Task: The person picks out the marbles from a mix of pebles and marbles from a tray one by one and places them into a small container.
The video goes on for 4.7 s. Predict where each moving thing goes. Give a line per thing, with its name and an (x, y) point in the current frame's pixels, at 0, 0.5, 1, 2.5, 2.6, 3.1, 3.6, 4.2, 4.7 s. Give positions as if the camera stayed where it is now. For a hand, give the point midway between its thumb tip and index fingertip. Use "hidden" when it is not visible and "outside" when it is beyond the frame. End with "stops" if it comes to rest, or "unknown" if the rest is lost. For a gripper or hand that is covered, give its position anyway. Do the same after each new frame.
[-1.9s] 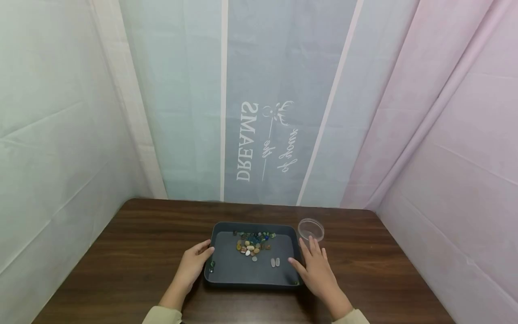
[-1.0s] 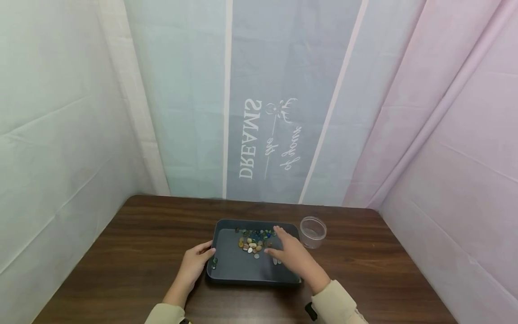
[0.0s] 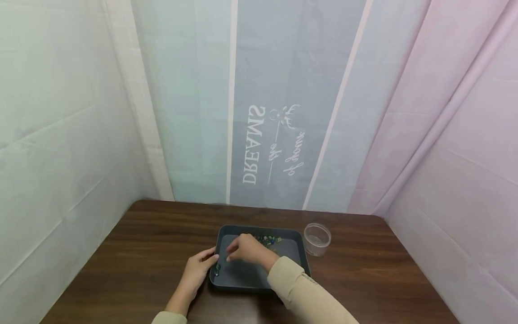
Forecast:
green glass marble: (218, 267) (218, 267) (217, 266) (311, 228) (313, 229) (316, 229) (317, 227) hidden hidden
right hand: (229, 260) (222, 269) (219, 271) (316, 229) (320, 229) (323, 229) (323, 228) (289, 227) (243, 247)

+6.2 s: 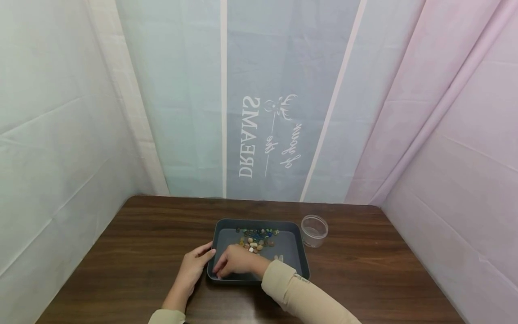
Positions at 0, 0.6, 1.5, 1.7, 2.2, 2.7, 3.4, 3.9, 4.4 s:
dark glass marble: (218, 275) (218, 276) (259, 238) (278, 231) (310, 223) (316, 225) (315, 225) (310, 223) hidden
right hand: (218, 279) (222, 281) (263, 241) (281, 233) (315, 224) (322, 226) (322, 226) (316, 224) (299, 219)

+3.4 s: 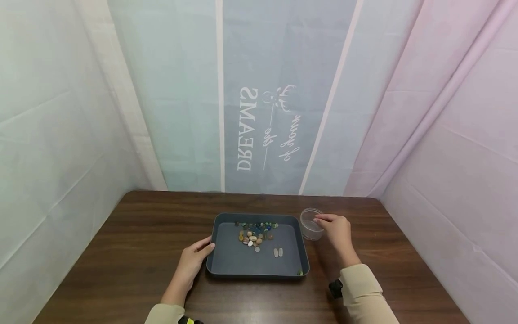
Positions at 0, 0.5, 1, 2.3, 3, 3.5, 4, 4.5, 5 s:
green glass marble: hidden hidden hidden hidden hidden hidden (265, 232) (265, 233) (275, 212)
right hand: (321, 220) (316, 218) (298, 213) (268, 212) (269, 226) (268, 232) (268, 235) (267, 236) (279, 215)

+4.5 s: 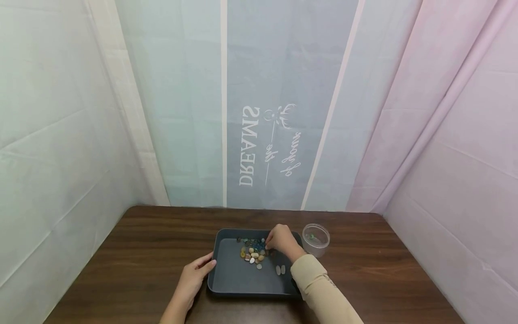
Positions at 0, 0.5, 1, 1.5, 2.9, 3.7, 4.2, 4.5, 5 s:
green glass marble: (267, 248) (276, 226) (311, 224) (317, 229) hidden hidden hidden hidden hidden
right hand: (269, 250) (281, 229) (316, 226) (323, 231) (282, 219) (263, 229) (260, 241) (260, 246) (262, 250)

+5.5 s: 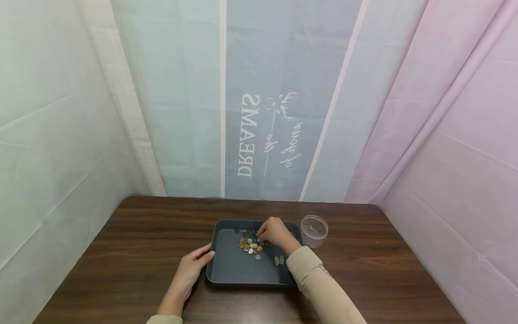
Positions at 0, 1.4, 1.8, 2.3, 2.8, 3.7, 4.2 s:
blue-green glass marble: (259, 237) (281, 213) (295, 213) (308, 218) (313, 222) (313, 222) hidden
right hand: (261, 242) (284, 214) (300, 214) (314, 220) (319, 223) (319, 223) (311, 215)

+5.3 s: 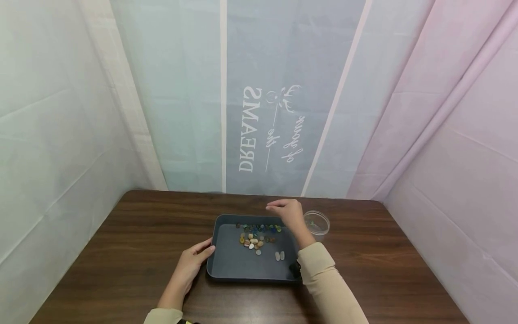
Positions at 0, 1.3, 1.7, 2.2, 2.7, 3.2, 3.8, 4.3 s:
blue glass marble: hidden (256, 233) (255, 234) (255, 233) (263, 217) (288, 206) (313, 215) (314, 217)
right hand: (270, 208) (259, 235) (258, 238) (257, 236) (266, 220) (293, 208) (320, 217) (321, 219)

